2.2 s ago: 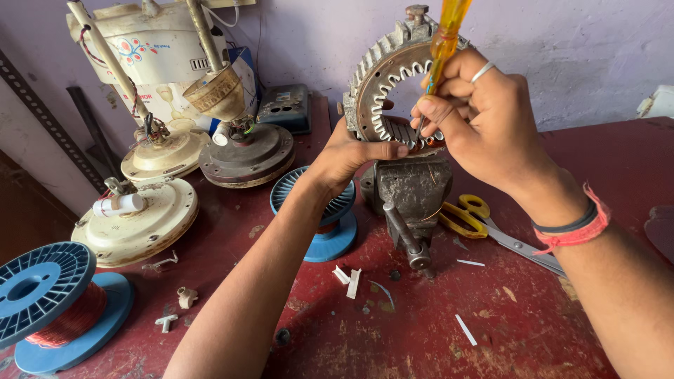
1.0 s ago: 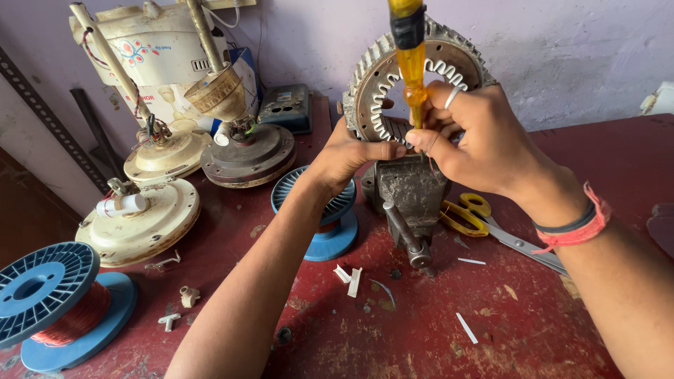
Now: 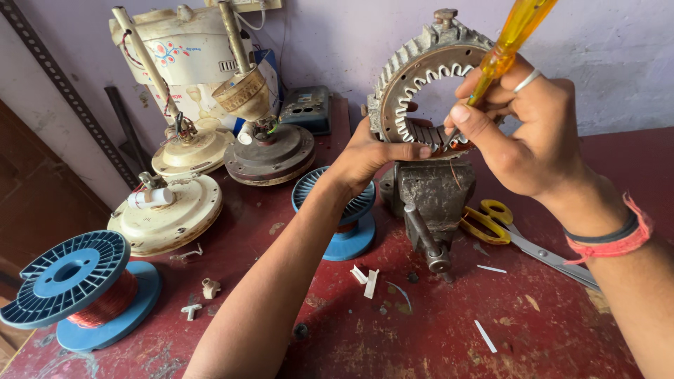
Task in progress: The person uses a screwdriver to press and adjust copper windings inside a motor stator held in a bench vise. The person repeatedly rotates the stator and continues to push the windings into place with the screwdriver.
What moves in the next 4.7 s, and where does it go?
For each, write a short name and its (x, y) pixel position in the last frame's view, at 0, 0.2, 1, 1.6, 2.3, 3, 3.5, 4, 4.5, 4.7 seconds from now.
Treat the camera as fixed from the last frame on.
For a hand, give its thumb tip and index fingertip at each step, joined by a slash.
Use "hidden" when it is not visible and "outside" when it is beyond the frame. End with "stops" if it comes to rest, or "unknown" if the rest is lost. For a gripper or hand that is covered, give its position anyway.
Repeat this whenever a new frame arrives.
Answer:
yellow-handled screwdriver: (499, 59) (499, 57) (494, 58) (507, 52) (486, 59) (480, 66) (485, 70) (494, 84) (480, 71) (488, 87)
left hand: (424, 156)/(422, 115) (424, 156)/(417, 112) (425, 155)/(423, 119) (424, 157)/(417, 112) (423, 157)/(422, 122) (423, 156)/(420, 120) (421, 155)/(421, 119) (421, 156)/(422, 123) (413, 146)/(418, 124) (411, 146)/(419, 128)
right hand: (458, 105)/(464, 101) (459, 105)/(467, 101) (459, 101)/(467, 100) (463, 92)/(464, 92) (444, 103)/(459, 98) (435, 112)/(453, 106) (437, 116)/(451, 117) (436, 125)/(452, 135) (431, 116)/(446, 122) (431, 129)/(448, 136)

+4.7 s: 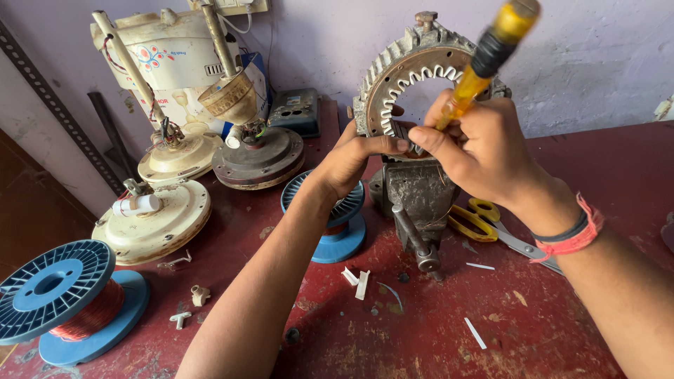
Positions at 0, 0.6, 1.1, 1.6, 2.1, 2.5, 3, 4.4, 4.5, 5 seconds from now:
yellow-handled screwdriver: (469, 88) (469, 71) (473, 91) (481, 77) (621, 41) (627, 77) (526, 137) (508, 169) stops
thin copper wire strand: (442, 174) (442, 174) (442, 174) (442, 174) (442, 174) (442, 174) (442, 174) (438, 170) (437, 173) (436, 193)
left hand: (398, 147)/(406, 129) (389, 138)/(400, 122) (404, 146)/(407, 128) (407, 156)/(406, 125) (415, 157)/(406, 109) (415, 154)/(404, 109) (418, 156)/(413, 119) (414, 157)/(408, 121) (415, 158)/(409, 122) (416, 157)/(411, 125)
right hand: (415, 131)/(433, 137) (415, 111)/(430, 121) (412, 130)/(422, 140) (424, 108)/(429, 118) (602, 28)/(594, 55) (591, 80)/(585, 93) (513, 149)/(522, 153) (434, 187)/(445, 180) (438, 186)/(443, 184) (437, 200)/(438, 213)

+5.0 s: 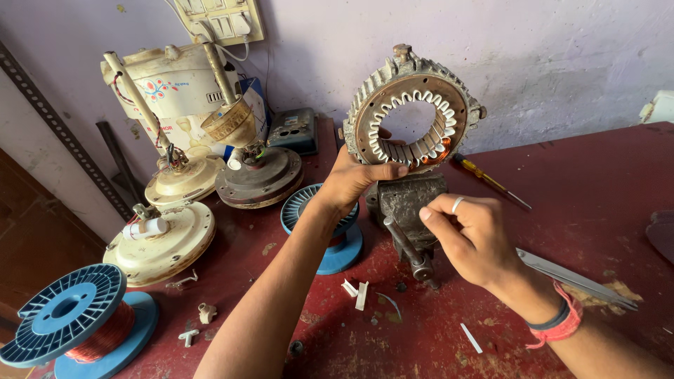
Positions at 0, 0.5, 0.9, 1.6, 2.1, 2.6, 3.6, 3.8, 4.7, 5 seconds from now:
small blue spool of copper wire: (327, 232) (327, 232) (327, 232) (327, 232) (291, 200) (286, 216) (289, 223) stops
thin copper wire strand: (423, 204) (415, 228) (411, 216) (410, 205) (435, 193) (439, 200) (442, 202) (439, 202) (429, 235) (410, 261)
left hand: (403, 172)/(398, 142) (402, 172)/(399, 142) (400, 171)/(399, 142) (333, 250)/(334, 200) (285, 193)/(287, 159) (291, 226)/(287, 187) (377, 189)/(353, 111) (406, 179)/(397, 132) (398, 173)/(394, 145) (397, 172)/(391, 146)
right hand: (425, 210)/(428, 223) (418, 236)/(427, 248) (416, 228)/(421, 239) (416, 219)/(416, 224) (447, 205)/(435, 213) (459, 206)/(444, 216) (456, 207)/(446, 230) (453, 208)/(444, 231) (445, 243)/(440, 267) (420, 272)/(420, 298)

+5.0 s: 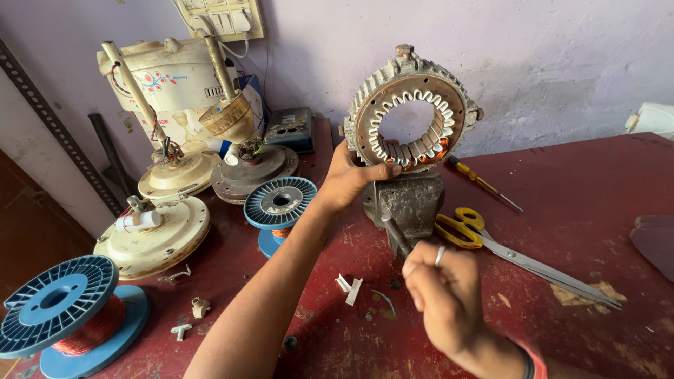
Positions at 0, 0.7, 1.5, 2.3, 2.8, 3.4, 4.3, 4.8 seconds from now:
thin copper wire strand: (406, 259) (353, 294) (382, 295) (373, 233) (377, 230) (374, 231) (380, 245) (364, 261)
left hand: (395, 171)/(390, 145) (396, 171)/(388, 142) (394, 172)/(389, 143) (392, 171)/(393, 150) (392, 169)/(390, 150) (394, 169)/(391, 148) (394, 170)/(394, 147) (411, 175)/(399, 141)
right hand: (417, 269)/(416, 295) (371, 312)/(369, 309) (403, 291)/(405, 284) (399, 182)/(398, 171) (394, 189)/(399, 184) (413, 193)/(422, 198) (391, 237)/(398, 239) (375, 260)/(378, 259)

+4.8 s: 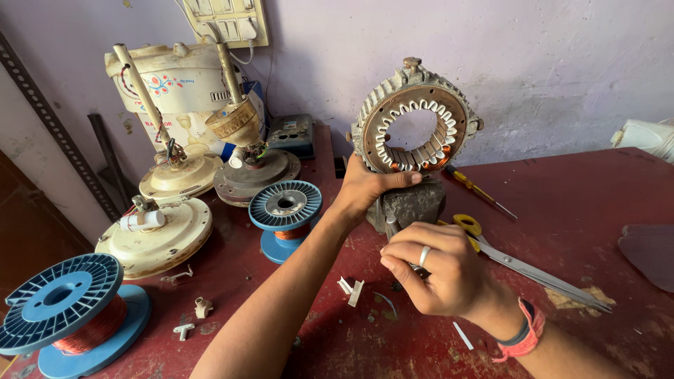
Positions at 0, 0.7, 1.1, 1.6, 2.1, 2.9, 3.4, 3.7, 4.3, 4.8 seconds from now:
left hand: (418, 179)/(406, 147) (388, 166)/(393, 147) (400, 166)/(395, 150) (401, 164)/(394, 150) (318, 118)/(383, 129) (342, 92)/(393, 119) (352, 97)/(394, 117) (344, 95)/(393, 115) (348, 102)/(390, 121) (347, 159)/(371, 148)
right hand: (387, 258)/(389, 256) (428, 184)/(427, 158) (428, 182)/(426, 160) (436, 192)/(428, 189) (431, 180)/(438, 162) (399, 178)/(419, 141) (387, 188)/(405, 160) (396, 182)/(399, 173) (402, 178)/(403, 171) (403, 180)/(402, 171)

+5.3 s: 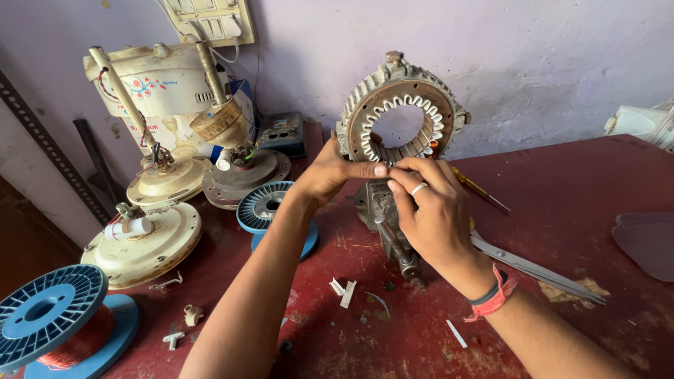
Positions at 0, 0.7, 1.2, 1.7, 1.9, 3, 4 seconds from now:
left hand: (383, 172)/(380, 135) (386, 170)/(382, 136) (386, 169)/(382, 137) (383, 170)/(380, 142) (383, 170)/(381, 141) (378, 170)/(382, 137) (369, 156)/(381, 127)
right hand: (393, 184)/(392, 170) (406, 182)/(405, 159) (402, 177)/(402, 143) (398, 183)/(397, 151) (397, 185)/(396, 156) (398, 188)/(399, 159) (390, 185)/(414, 144)

